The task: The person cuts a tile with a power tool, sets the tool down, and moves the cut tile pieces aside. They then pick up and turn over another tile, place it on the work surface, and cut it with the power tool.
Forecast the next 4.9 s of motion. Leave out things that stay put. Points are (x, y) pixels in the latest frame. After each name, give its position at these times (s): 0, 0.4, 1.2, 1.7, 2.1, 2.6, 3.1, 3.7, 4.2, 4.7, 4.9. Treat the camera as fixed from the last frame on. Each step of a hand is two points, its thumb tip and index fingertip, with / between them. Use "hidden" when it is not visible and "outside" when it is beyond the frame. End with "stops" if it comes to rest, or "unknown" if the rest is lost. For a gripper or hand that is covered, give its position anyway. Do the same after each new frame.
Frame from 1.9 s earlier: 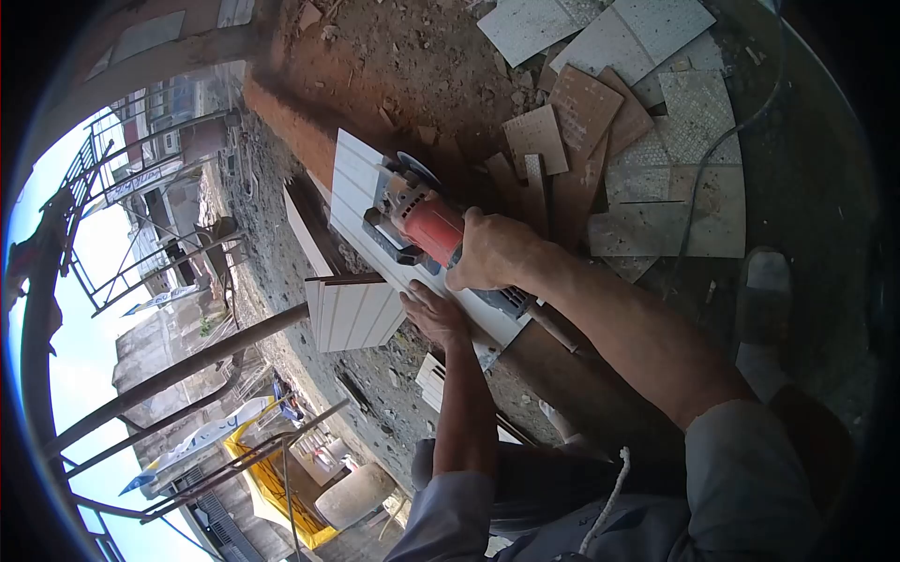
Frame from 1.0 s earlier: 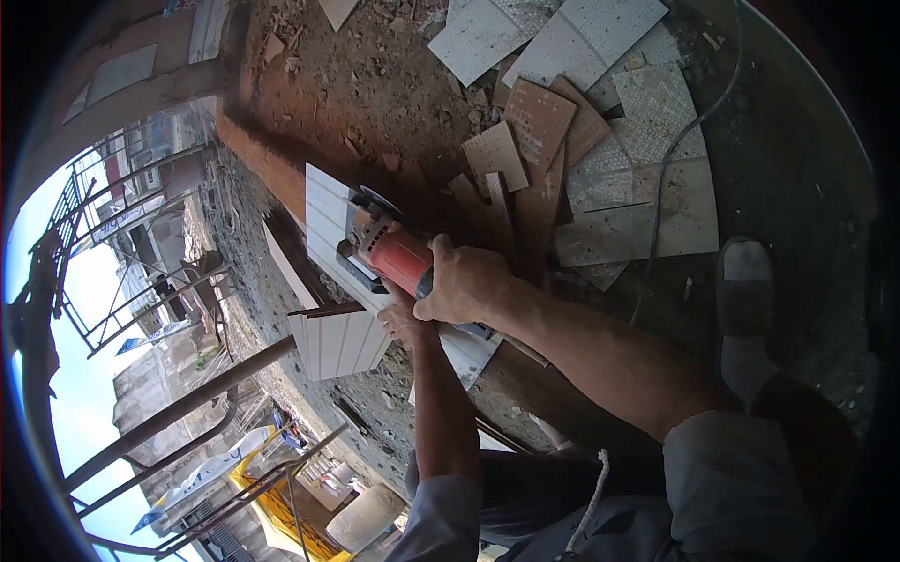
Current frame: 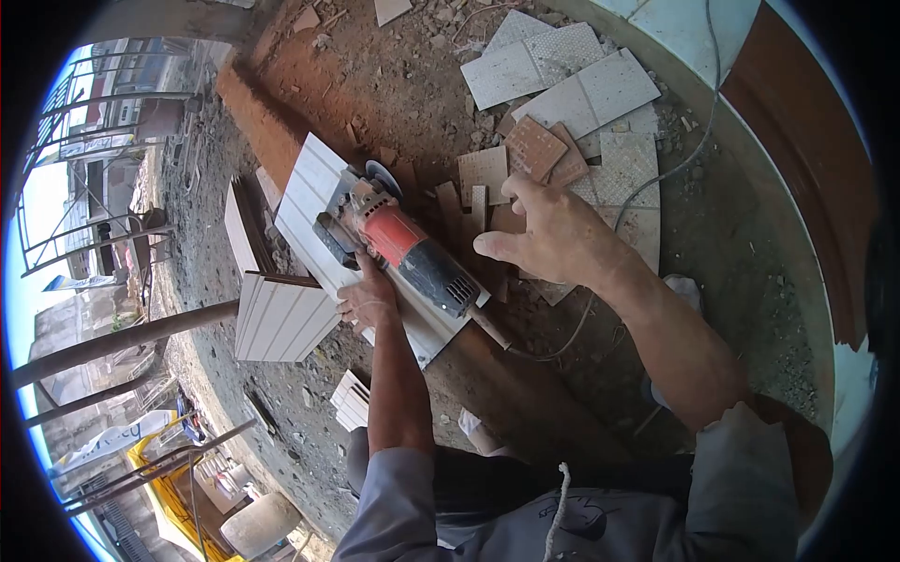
red angle grinder with guide base: (392, 233) (388, 237) (372, 240) (372, 243) (374, 246) (376, 247) (379, 249) (381, 250) stops
left hand: (362, 251)/(342, 297) (361, 251)/(345, 296) (360, 253)/(343, 298) (363, 255)/(342, 297) (375, 265)/(344, 277) (379, 276)/(351, 265) (387, 280)/(356, 261) (384, 280)/(357, 264) (381, 280)/(359, 267) (377, 263)/(366, 292) (378, 264)/(366, 293)
right hand: (487, 243)/(524, 200) (427, 313)/(448, 243) (423, 287)/(443, 253) (425, 290)/(446, 258) (426, 293)/(449, 260) (429, 297)/(452, 263) (431, 300)/(455, 264) (435, 302)/(458, 267) unknown

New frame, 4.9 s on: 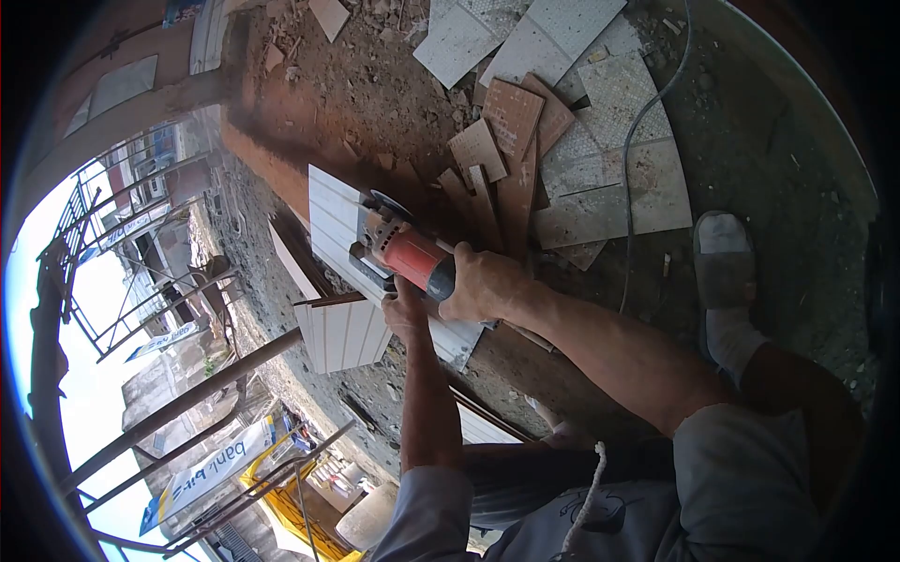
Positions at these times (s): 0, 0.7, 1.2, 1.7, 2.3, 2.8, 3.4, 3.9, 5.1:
red angle grinder with guide base: (412, 257) (414, 259) (417, 260) (418, 260) (424, 263) (427, 267) (430, 267) stops
left hand: (400, 270)/(403, 296) (401, 273)/(400, 296) (403, 274)/(400, 297) (404, 274)/(401, 296) (407, 277)/(403, 295) (409, 280)/(405, 290) (409, 283)/(404, 287) (409, 285)/(405, 290) (414, 306)/(423, 319)

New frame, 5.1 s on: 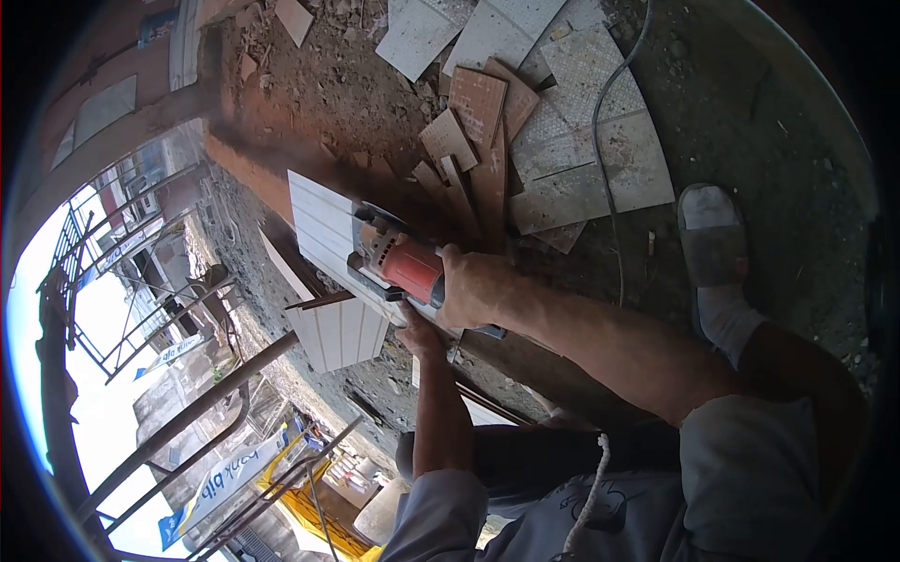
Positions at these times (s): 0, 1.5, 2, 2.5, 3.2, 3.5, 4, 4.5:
red angle grinder with guide base: (411, 267) (420, 274) stops
right hand: (454, 315)/(461, 268) (461, 321)/(471, 272) (461, 325)/(474, 274) (466, 325)/(477, 275) (468, 326)/(478, 276) (469, 327)/(478, 275) (464, 323)/(471, 269) (469, 329)/(475, 274)

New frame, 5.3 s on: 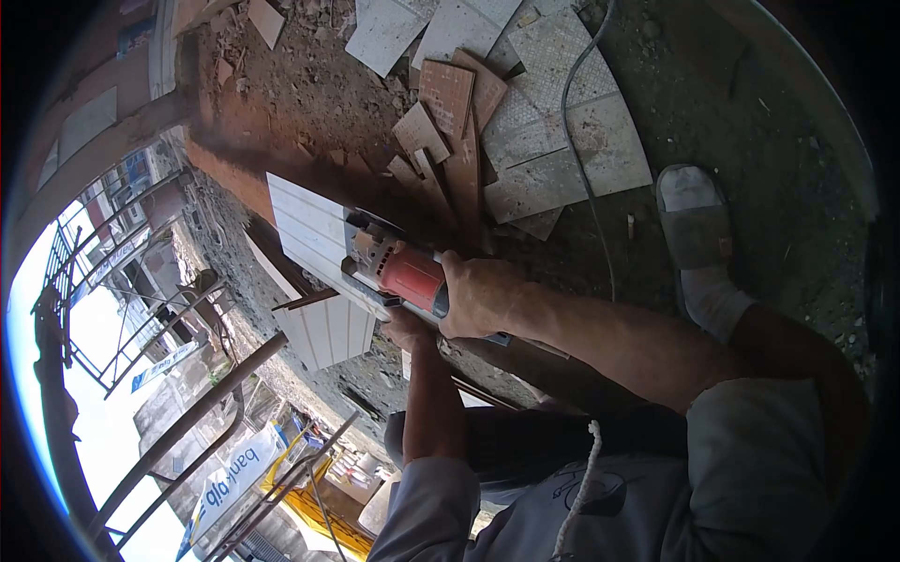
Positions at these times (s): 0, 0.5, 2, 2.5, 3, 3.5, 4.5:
red angle grinder with guide base: (411, 275) (414, 278) (422, 285) (427, 288) (433, 290) (436, 292) (442, 297)
left hand: (385, 298)/(395, 316) (398, 297)/(392, 314) (397, 305)/(394, 314) (400, 307)/(394, 318) (402, 304)/(397, 313) (411, 306)/(399, 310) (396, 297)/(395, 312)
right hand: (455, 323)/(460, 267) (458, 325)/(464, 271) (464, 334)/(476, 278) (470, 338)/(481, 282) (477, 338)/(486, 286) (480, 339)/(489, 290) (487, 344)/(496, 294)

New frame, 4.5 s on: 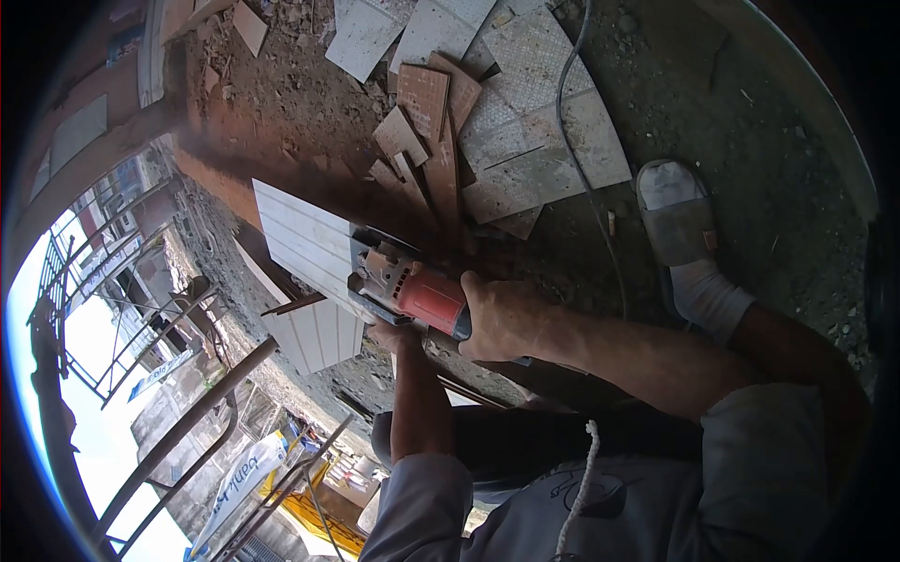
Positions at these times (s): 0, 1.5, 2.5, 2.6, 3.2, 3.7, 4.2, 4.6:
red angle grinder with guide base: (427, 298) (432, 302) (434, 304) (434, 304) (436, 305) (438, 307) stops
right hand: (473, 343)/(481, 294) (477, 349)/(486, 300) (480, 351)/(489, 300) (480, 351)/(489, 300) (480, 352)/(491, 302) (481, 354)/(491, 304) stops

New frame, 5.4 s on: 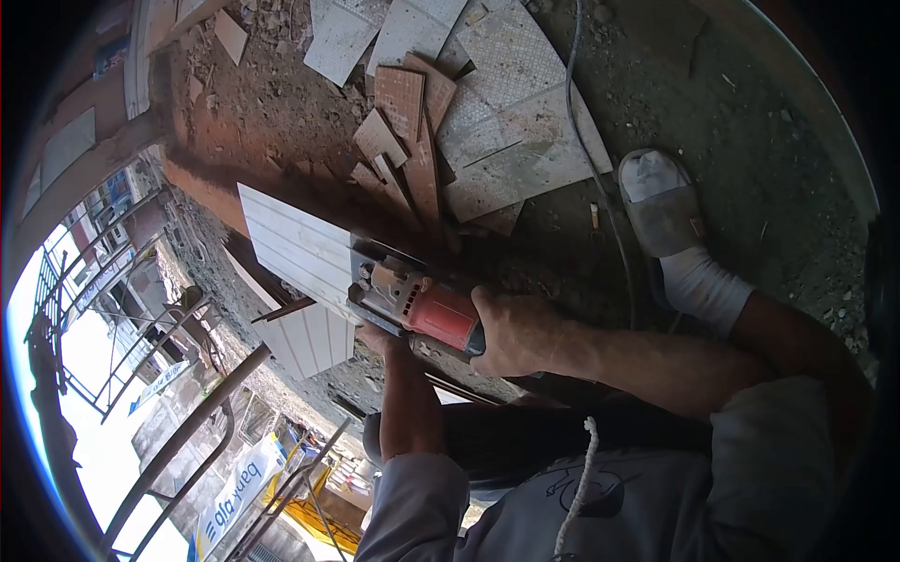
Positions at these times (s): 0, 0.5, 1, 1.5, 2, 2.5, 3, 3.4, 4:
red angle grinder with guide base: (439, 312) (441, 313) (436, 308) (434, 305) (417, 297) (334, 273) (280, 299) (265, 522) (142, 445)
white striped ceramic tile: (328, 267) (329, 267) (327, 270) (327, 270) (317, 259) (320, 264) (320, 301) (319, 303) (323, 270)
left hand: (358, 307)/(372, 303) (364, 308)/(373, 306) (361, 312)/(365, 309) (362, 311)/(365, 311) (355, 303)/(367, 311) (361, 295)/(356, 319) (421, 272)/(373, 277) (405, 287)/(373, 293) (333, 198)/(298, 232)
right hand: (483, 361)/(492, 310) (485, 362)/(496, 311) (481, 356)/(489, 305) (479, 355)/(486, 304) (462, 346)/(465, 288) (404, 354)/(421, 246) (399, 412)/(419, 247) outside/(363, 527) (231, 556)/(212, 456)

